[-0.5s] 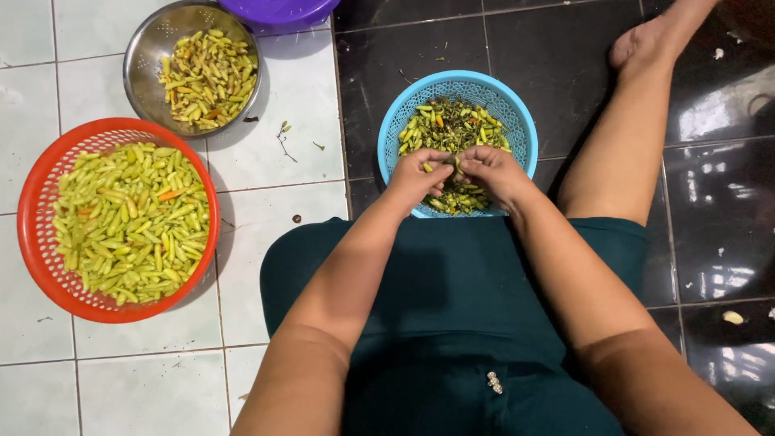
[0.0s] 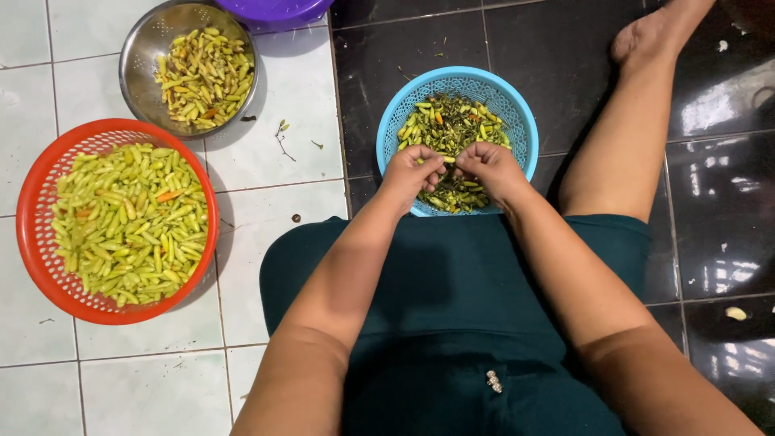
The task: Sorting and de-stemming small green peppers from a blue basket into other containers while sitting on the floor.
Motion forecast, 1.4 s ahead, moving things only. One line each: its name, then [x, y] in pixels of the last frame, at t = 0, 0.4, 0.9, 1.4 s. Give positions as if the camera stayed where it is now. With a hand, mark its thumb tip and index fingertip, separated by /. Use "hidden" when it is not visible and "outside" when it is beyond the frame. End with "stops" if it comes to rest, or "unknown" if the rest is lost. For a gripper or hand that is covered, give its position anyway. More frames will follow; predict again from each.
left hand: [441, 159]/[441, 159] [439, 157]/[439, 162] [430, 157]/[422, 159] [451, 166]/[451, 159]
right hand: [457, 160]/[460, 162] [467, 150]/[472, 149] [467, 187]/[474, 179] [461, 167]/[460, 165]

